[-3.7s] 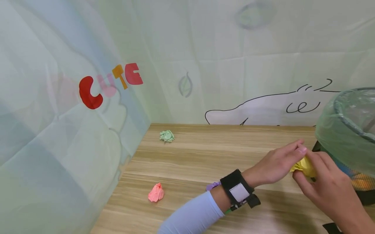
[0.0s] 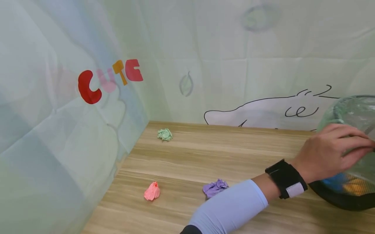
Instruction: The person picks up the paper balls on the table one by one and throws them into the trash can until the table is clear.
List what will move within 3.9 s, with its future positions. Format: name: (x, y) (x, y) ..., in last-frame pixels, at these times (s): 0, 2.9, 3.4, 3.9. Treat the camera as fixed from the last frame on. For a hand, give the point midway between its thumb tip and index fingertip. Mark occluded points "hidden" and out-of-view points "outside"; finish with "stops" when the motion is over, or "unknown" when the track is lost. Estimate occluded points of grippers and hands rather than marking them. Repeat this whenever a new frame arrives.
left hand: (360, 146) (324, 147) (305, 141) (286, 132)

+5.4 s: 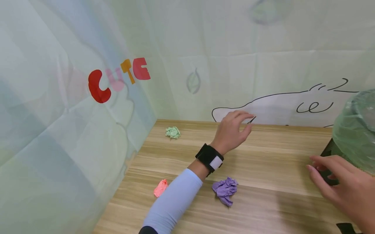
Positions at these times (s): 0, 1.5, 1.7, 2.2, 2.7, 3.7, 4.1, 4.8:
left hand: (244, 121) (203, 121) (198, 122) (190, 123) (184, 125) (175, 127) (174, 128) (176, 134)
right hand: (300, 163) (279, 167) (279, 168) (279, 170) (279, 172) (284, 174) (284, 175) (282, 178)

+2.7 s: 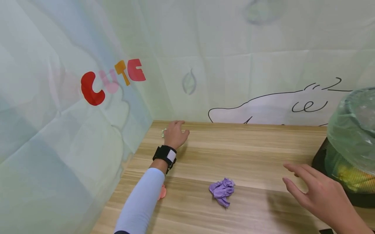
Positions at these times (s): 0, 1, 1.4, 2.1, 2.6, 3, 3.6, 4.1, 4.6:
light green crumpled paper ball: (164, 133) (172, 132) (174, 132) (175, 134) (180, 130) (184, 128) (191, 128) (199, 127) (204, 128)
left hand: (180, 126) (171, 128) (170, 129) (172, 136) (177, 132) (181, 131) (187, 131) (194, 131) (199, 132)
right hand: (276, 172) (280, 174) (280, 175) (278, 178) stops

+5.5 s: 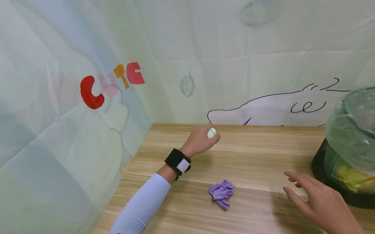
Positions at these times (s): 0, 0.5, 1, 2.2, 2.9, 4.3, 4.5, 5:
light green crumpled paper ball: (212, 133) (218, 136) (225, 139) (241, 150) (255, 160) (284, 185) (286, 190) (303, 183)
left hand: (211, 135) (217, 139) (224, 142) (237, 151) (253, 161) (274, 184) (275, 189) (283, 178)
right hand: (275, 181) (274, 181) (273, 181) (270, 181) (269, 180) (268, 180) (266, 179) (280, 172)

